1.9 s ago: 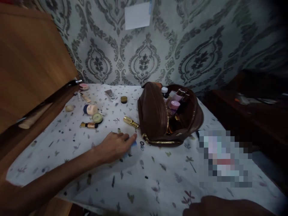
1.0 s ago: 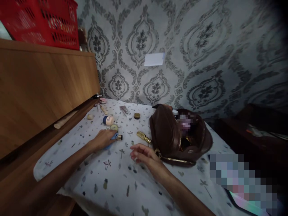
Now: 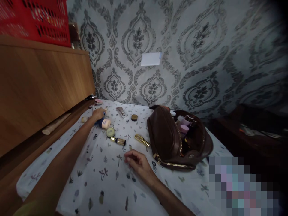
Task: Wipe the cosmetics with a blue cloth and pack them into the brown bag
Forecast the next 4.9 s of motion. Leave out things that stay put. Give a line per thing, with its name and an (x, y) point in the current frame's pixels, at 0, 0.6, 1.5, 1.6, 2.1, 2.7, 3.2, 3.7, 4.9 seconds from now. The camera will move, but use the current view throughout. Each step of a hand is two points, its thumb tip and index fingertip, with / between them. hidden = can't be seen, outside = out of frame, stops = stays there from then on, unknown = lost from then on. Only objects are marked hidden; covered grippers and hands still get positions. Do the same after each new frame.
blue cloth: (104, 115) (109, 112) (115, 119) (115, 121) (121, 127) (126, 137) (125, 134) (120, 140) (134, 155)
beige makeup tube with metallic cap: hidden hidden hidden hidden (127, 126) (135, 142) (140, 156) (130, 149) (135, 141)
left hand: (103, 115)/(106, 114) (109, 114)/(111, 111) (115, 122)/(114, 119) (116, 123)/(115, 120) (119, 127)/(121, 126) (123, 135)/(131, 132) (142, 152)/(139, 147) (124, 129)/(115, 140) (141, 149)/(144, 148)
right hand: (125, 157)/(124, 157) (126, 158)/(125, 157) (128, 158)/(126, 157) (130, 157)/(128, 157) (133, 154)/(131, 153) (140, 145)/(138, 143) (143, 153)/(139, 155) (142, 156)/(137, 154) (141, 154)/(138, 157)

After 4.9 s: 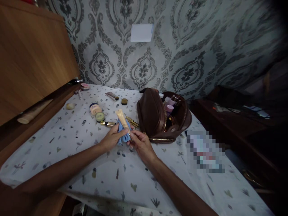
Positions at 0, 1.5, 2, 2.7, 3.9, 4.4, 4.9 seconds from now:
blue cloth: (123, 134) (123, 144) (118, 137) (116, 135) (112, 134) stops
beige makeup tube with metallic cap: (124, 122) (135, 132) (136, 134) (130, 138) (128, 136) stops
left hand: (130, 128)/(133, 127) (129, 133)/(127, 136) (126, 124)/(120, 135) (127, 126)/(125, 129) (122, 120)/(122, 124) stops
right hand: (129, 133)/(127, 135) (133, 130)/(130, 127) (134, 130)/(130, 132) (124, 141)/(126, 140) (126, 137)/(128, 132) (126, 137)/(127, 131) (126, 136)/(125, 138)

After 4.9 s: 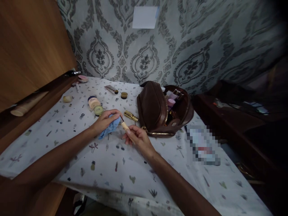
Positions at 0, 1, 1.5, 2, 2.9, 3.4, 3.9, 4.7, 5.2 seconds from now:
blue cloth: (110, 127) (121, 138) (125, 148) (124, 152) (122, 148) (188, 133) (165, 128) (159, 127) (157, 127)
beige makeup tube with metallic cap: (126, 128) (119, 144) (148, 139) (154, 148) (211, 115) (206, 134) (234, 129) (182, 107) (177, 93)
left hand: (121, 114)/(122, 118) (131, 127)/(127, 134) (138, 147)/(132, 151) (138, 146)/(133, 152) (135, 135)/(129, 155) (187, 145)/(190, 125) (175, 136)/(165, 129) (150, 125)/(167, 121) (150, 126)/(165, 121)
right hand: (126, 129)/(124, 131) (130, 127)/(127, 121) (159, 129)/(151, 129) (169, 153)/(166, 143) (241, 119)/(242, 109) (197, 148)/(189, 137) (283, 126)/(266, 118) (188, 102)/(189, 105) (185, 86)/(183, 89)

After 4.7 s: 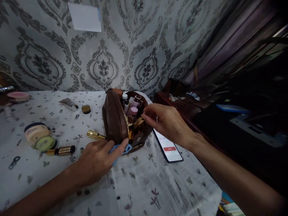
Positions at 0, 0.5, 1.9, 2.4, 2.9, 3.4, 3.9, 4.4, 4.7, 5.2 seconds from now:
blue cloth: (121, 151) (120, 150) (113, 140) (112, 142) (78, 129) (74, 111) (65, 113) (55, 114) (13, 102) (19, 100)
beige makeup tube with metallic cap: (139, 121) (132, 106) (138, 111) (138, 111) hidden hidden hidden hidden hidden hidden
silvery pink squeeze tube: (69, 104) (69, 104) (69, 104) (69, 104) (69, 104) (63, 103) (56, 103) (56, 107) (56, 110) (56, 110)
left hand: (112, 150)/(128, 141) (112, 150)/(127, 140) (108, 137)/(123, 127) (105, 142)/(122, 127) (71, 128)/(79, 121) (68, 113)/(79, 104) (64, 115)/(70, 111) (50, 110)/(56, 107) (9, 96)/(5, 94) (28, 95)/(23, 92)
right hand: (143, 115)/(145, 116) (137, 98)/(137, 99) (130, 139)/(131, 142) (134, 147)/(128, 143) (109, 160)/(101, 161) (89, 167)/(82, 171) (90, 167)/(82, 172) (89, 166)/(82, 171) (90, 165)/(82, 169) (93, 161)/(82, 165)

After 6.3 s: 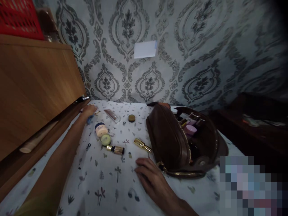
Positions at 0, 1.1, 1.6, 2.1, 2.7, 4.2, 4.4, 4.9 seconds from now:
blue cloth: (90, 118) hidden hidden (88, 136) (91, 143) (105, 177) (106, 173) (112, 181)
round pink compact: (95, 111) (93, 120) (93, 125) (93, 131) (96, 140) (116, 163) (116, 163) (118, 164)
left hand: (97, 107)/(95, 108) (96, 126)/(94, 128) unknown
right hand: (141, 172)/(135, 173) (139, 174)/(134, 175) (139, 176)/(135, 177) (139, 176)/(135, 175) (140, 177)/(134, 177) (130, 173)/(126, 157) (129, 177)/(126, 160) (126, 191)/(127, 169)

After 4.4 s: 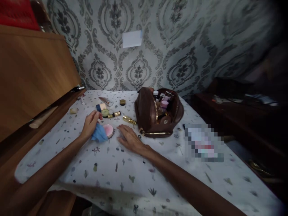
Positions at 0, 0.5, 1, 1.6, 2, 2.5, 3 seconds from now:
blue cloth: (99, 134) (105, 143) (114, 138) (104, 135) (126, 134) (115, 125) (114, 128)
round pink compact: (108, 130) (109, 132) (121, 131) (118, 133) (118, 133) (118, 132) (123, 128)
left hand: (99, 114)/(102, 118) (111, 132)/(110, 125) (119, 121)/(116, 128) (109, 128)/(107, 126) (126, 129)/(128, 126) (115, 122)/(117, 116) (118, 124)/(118, 116)
right hand: (117, 139)/(115, 129) (114, 146)/(115, 134) (116, 142)/(120, 128) (117, 143)/(119, 129) (118, 140)/(121, 129) (116, 142)/(118, 124) (117, 137)/(121, 123)

